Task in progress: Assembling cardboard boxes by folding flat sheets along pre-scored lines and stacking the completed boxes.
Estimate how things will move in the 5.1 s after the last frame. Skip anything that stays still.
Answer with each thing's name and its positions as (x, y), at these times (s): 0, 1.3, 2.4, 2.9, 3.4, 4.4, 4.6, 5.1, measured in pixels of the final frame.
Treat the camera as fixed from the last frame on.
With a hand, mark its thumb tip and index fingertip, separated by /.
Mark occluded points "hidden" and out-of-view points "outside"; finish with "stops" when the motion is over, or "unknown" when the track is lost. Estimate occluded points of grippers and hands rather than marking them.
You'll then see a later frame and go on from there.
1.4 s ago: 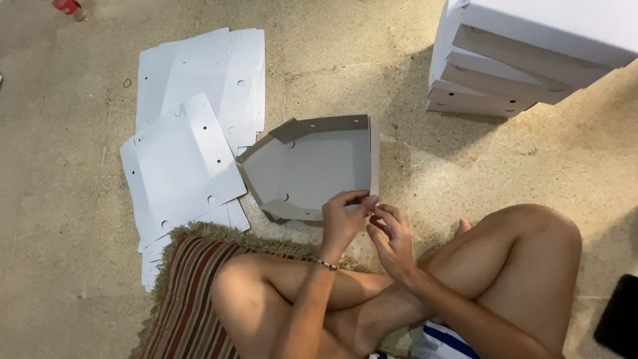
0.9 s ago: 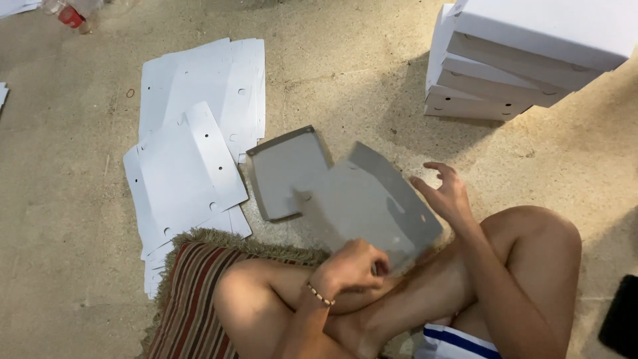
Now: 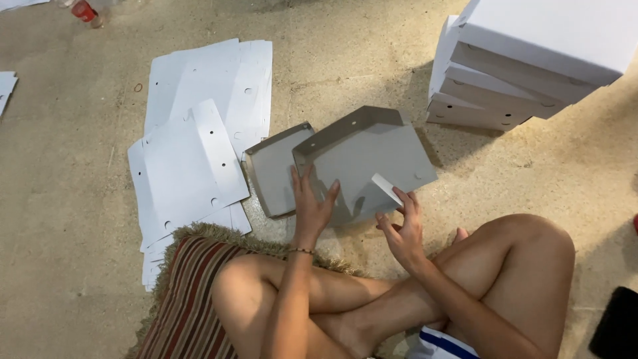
cardboard box base: (361, 165) (321, 187) (353, 221) (346, 218) (344, 220) (346, 219) (348, 218) (344, 214)
left hand: (339, 177)/(310, 162) (364, 211)/(367, 199) (412, 261)/(402, 241) (383, 194)/(377, 178) (385, 201)/(383, 183) (384, 206)/(385, 187) stops
right hand: (377, 213)/(393, 188) (379, 210)/(379, 214) (396, 187)/(398, 186) (401, 185)/(392, 187) (387, 191)/(390, 190) (395, 195)/(399, 192) (396, 191)/(401, 193) (399, 198)/(392, 189)

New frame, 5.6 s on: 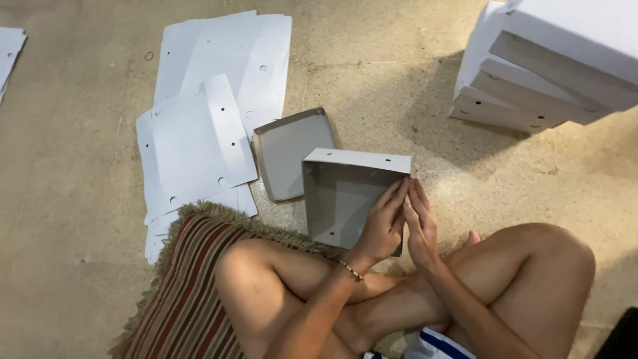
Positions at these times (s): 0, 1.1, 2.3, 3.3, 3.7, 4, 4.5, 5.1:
cardboard box base: (354, 199) (398, 170) (371, 198) (371, 197) (372, 183) (370, 180) (365, 178) (372, 208)
cardboard box lid: (291, 152) (303, 132) (375, 186) (370, 184) (372, 172) (371, 169) (365, 168) (371, 200)
left hand: (403, 209)/(411, 179) (287, 159)/(288, 158) (335, 181)/(321, 172) (332, 207)/(319, 212) (329, 199)/(321, 196) (327, 197)/(320, 194) (345, 154)/(325, 129) (332, 156)/(327, 156)
right hand: (407, 206)/(408, 182) (437, 180)/(448, 160) (404, 184)/(427, 172) (407, 202)/(419, 206) (406, 197)/(417, 197) (405, 194)/(417, 192) (388, 154)/(406, 127) (406, 150)/(415, 148)

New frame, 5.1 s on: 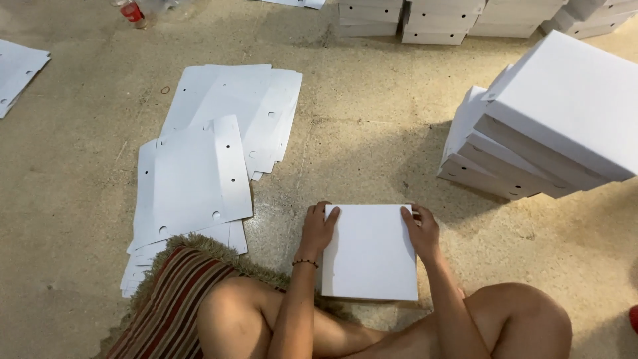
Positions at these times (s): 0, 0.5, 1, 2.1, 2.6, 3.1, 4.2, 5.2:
cardboard box base: (369, 259) (368, 275) (369, 275) (369, 271) (407, 260) (605, 115) (418, 175) (416, 152)
cardboard box lid: (369, 251) (368, 268) (369, 268) (369, 262) (407, 252) (636, 43) (424, 158) (421, 137)
left hand: (337, 205)/(330, 205) (333, 217)/(329, 221) (335, 217)/(331, 220) (331, 213)/(326, 217) (304, 234)/(317, 217) (327, 250)/(310, 236) stops
right hand: (404, 208)/(412, 206) (402, 223)/(403, 220) (404, 227)/(408, 219) (409, 222)/(409, 220) (471, 293)/(470, 277) outside (457, 182)/(453, 182) (393, 209)/(403, 196)

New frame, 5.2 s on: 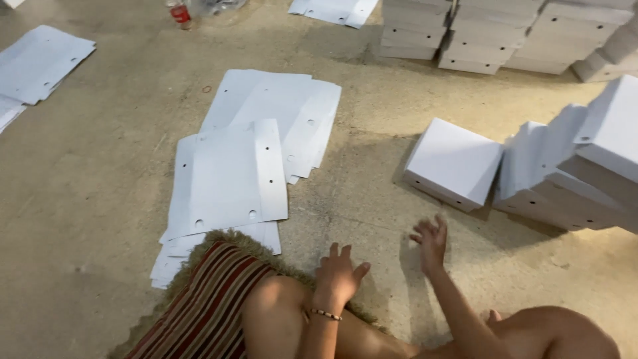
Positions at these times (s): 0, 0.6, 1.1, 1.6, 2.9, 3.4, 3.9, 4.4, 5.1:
flat die-cut cardboard sheet: (227, 179) (227, 179) (228, 166) (284, 111) (397, 239) (377, 241) (369, 242) (368, 234) (379, 233)
left hand: (366, 266)/(347, 248) (331, 236)/(316, 222) (310, 218)/(299, 207) (288, 219)/(285, 209) (386, 294)/(378, 293) (380, 287)/(376, 286) (407, 290)/(391, 302) (397, 289)/(395, 289) (406, 283)/(405, 274)
right hand: (425, 230)/(434, 219) (287, 210)/(303, 206) (273, 200)/(284, 199) (328, 99)/(340, 86) (419, 292)/(426, 272) (421, 295)/(417, 290) (404, 296)/(410, 283) (408, 291)/(414, 274) (417, 283)/(424, 271)

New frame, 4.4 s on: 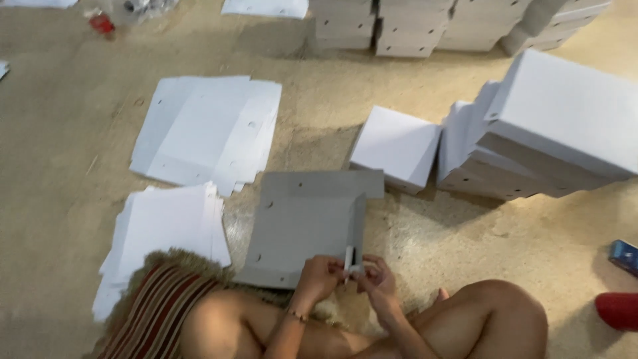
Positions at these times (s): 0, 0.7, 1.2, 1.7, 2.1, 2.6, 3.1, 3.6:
flat die-cut cardboard sheet: (307, 227) (317, 225) (320, 231) (328, 228) (329, 230) (336, 226) (341, 223) (346, 217)
left hand: (343, 277)/(342, 277) (351, 269)/(351, 260) (352, 303)/(349, 274) (335, 279)/(330, 276) (336, 268)/(315, 261) (345, 262)/(317, 255) (350, 255)/(319, 251) (345, 248)/(316, 244)
right hand: (354, 277)/(361, 259) (362, 267)/(369, 255) (382, 262)/(385, 256) (354, 272)/(358, 262) (367, 270)/(385, 272) (373, 263)/(393, 261) (379, 252)/(397, 263) (386, 263)/(393, 261)

